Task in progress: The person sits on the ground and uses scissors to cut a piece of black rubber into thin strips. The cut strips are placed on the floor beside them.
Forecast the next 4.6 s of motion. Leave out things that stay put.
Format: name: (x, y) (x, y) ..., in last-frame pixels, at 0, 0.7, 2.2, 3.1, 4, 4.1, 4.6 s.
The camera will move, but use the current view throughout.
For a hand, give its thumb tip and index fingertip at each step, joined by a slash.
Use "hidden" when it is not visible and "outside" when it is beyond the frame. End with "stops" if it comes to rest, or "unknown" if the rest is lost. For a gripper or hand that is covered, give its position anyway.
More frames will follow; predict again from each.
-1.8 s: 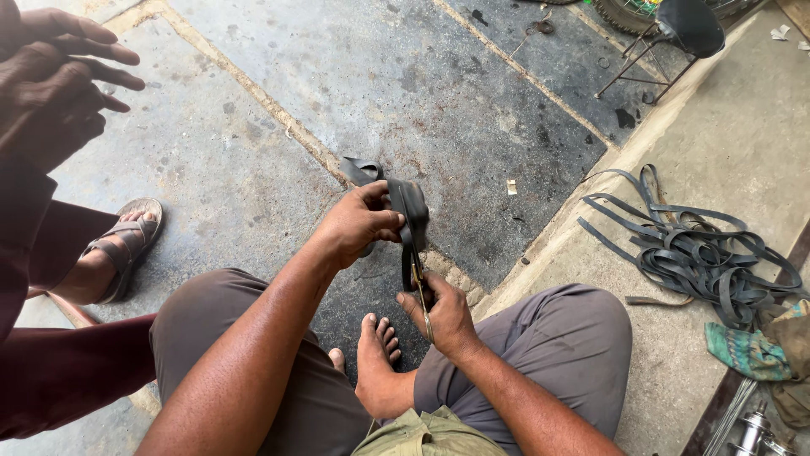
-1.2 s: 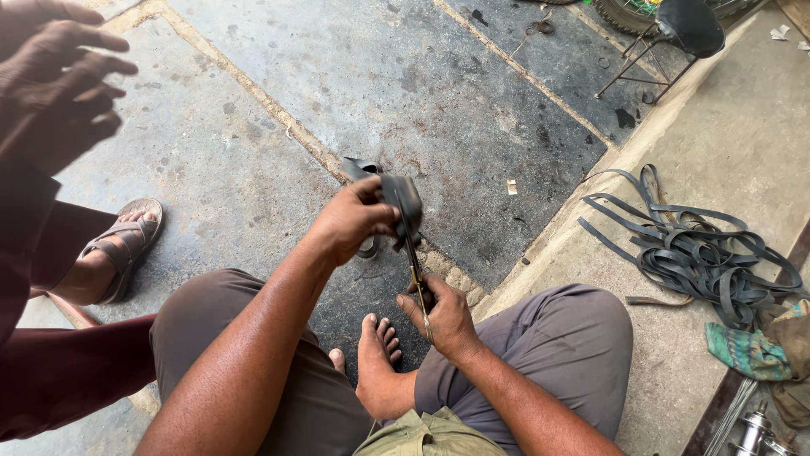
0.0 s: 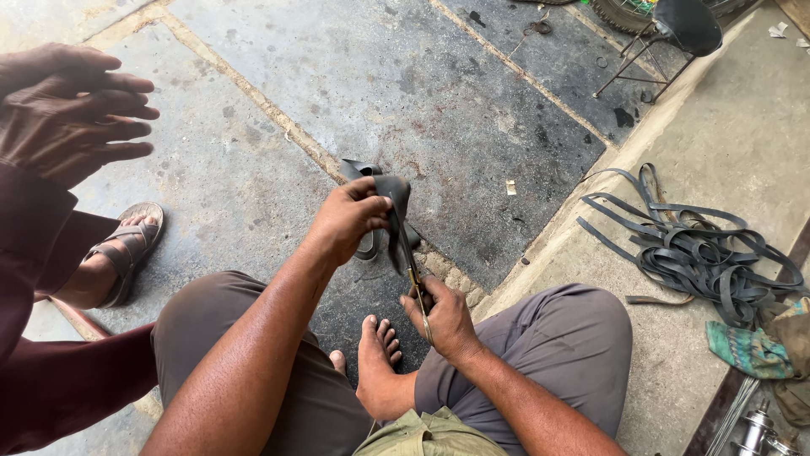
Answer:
left hand: (389, 202)/(392, 183) (388, 200)/(393, 179) (391, 216)/(397, 190) (396, 219)/(401, 187) (387, 200)/(393, 178) stops

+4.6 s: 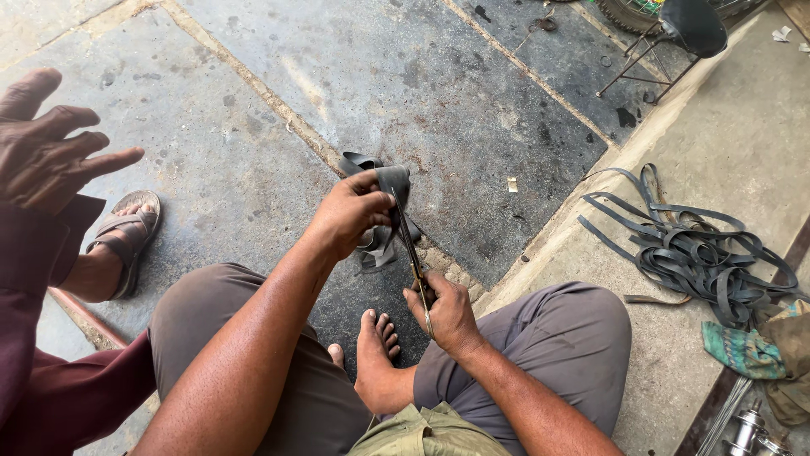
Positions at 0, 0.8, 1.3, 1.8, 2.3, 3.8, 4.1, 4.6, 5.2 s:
left hand: (390, 200)/(396, 176) (395, 204)/(401, 179) (389, 197)/(397, 179) (394, 211)/(399, 184) (399, 216)/(403, 182) (391, 202)/(398, 178) (398, 216)/(404, 188) (392, 203)/(397, 177) (393, 199)/(398, 178)

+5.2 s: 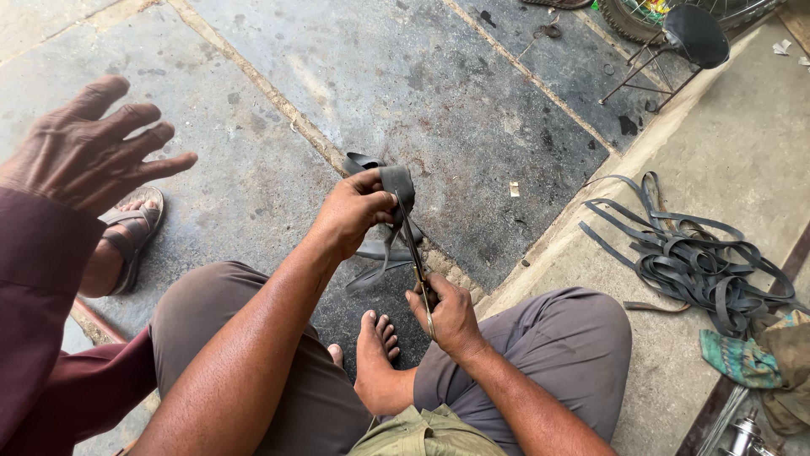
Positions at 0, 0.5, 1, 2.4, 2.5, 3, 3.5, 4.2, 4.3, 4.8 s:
wide black rubber piece: (397, 185) (401, 192) (410, 197) (404, 190) (399, 187) (402, 191) stops
left hand: (395, 200)/(400, 178) (396, 210)/(402, 182) (406, 218)/(410, 185) (399, 210)/(405, 181) (394, 202)/(401, 177) (398, 213)/(403, 180) stops

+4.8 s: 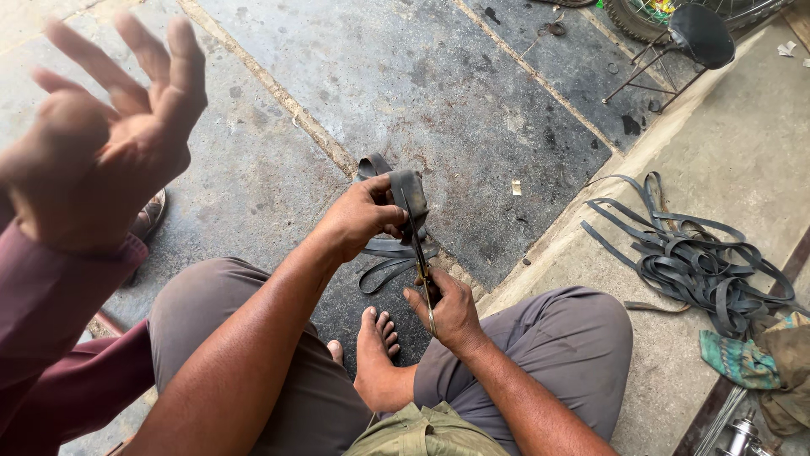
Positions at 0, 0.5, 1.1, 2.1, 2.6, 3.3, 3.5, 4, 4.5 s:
left hand: (401, 216)/(406, 182) (394, 197)/(402, 170) (395, 202)/(401, 177) (398, 211)/(403, 187) (392, 197)/(398, 175) (397, 194)/(403, 174) (412, 208)/(420, 184) (394, 198)/(400, 178) (400, 211)/(405, 184)

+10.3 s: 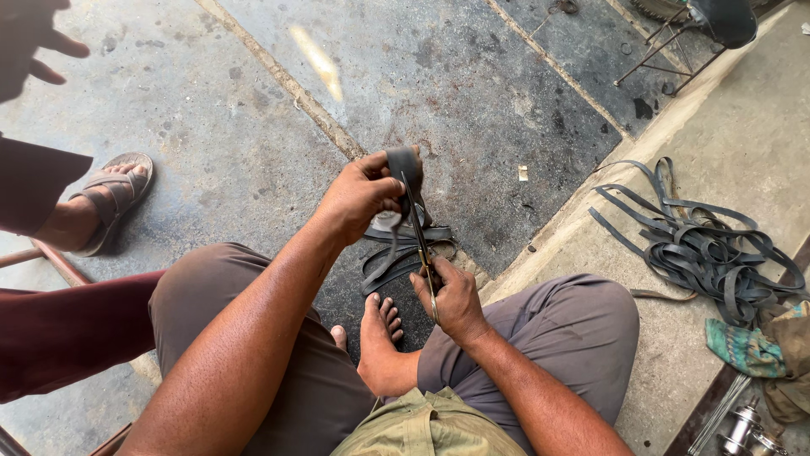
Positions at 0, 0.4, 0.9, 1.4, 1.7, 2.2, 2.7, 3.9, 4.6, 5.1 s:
wide black rubber piece: (404, 166) (415, 178) (406, 160) (413, 175) (407, 166) (410, 169) (415, 175) (405, 166) (403, 165) (409, 169)
left hand: (401, 187)/(407, 160) (409, 202)/(418, 168) (402, 181)/(409, 154) (407, 202)/(417, 166) (402, 184)/(411, 156) (403, 195)/(410, 159) (408, 201)/(417, 164) (401, 186)/(409, 158) (400, 184)/(407, 156) (405, 193)/(412, 163)

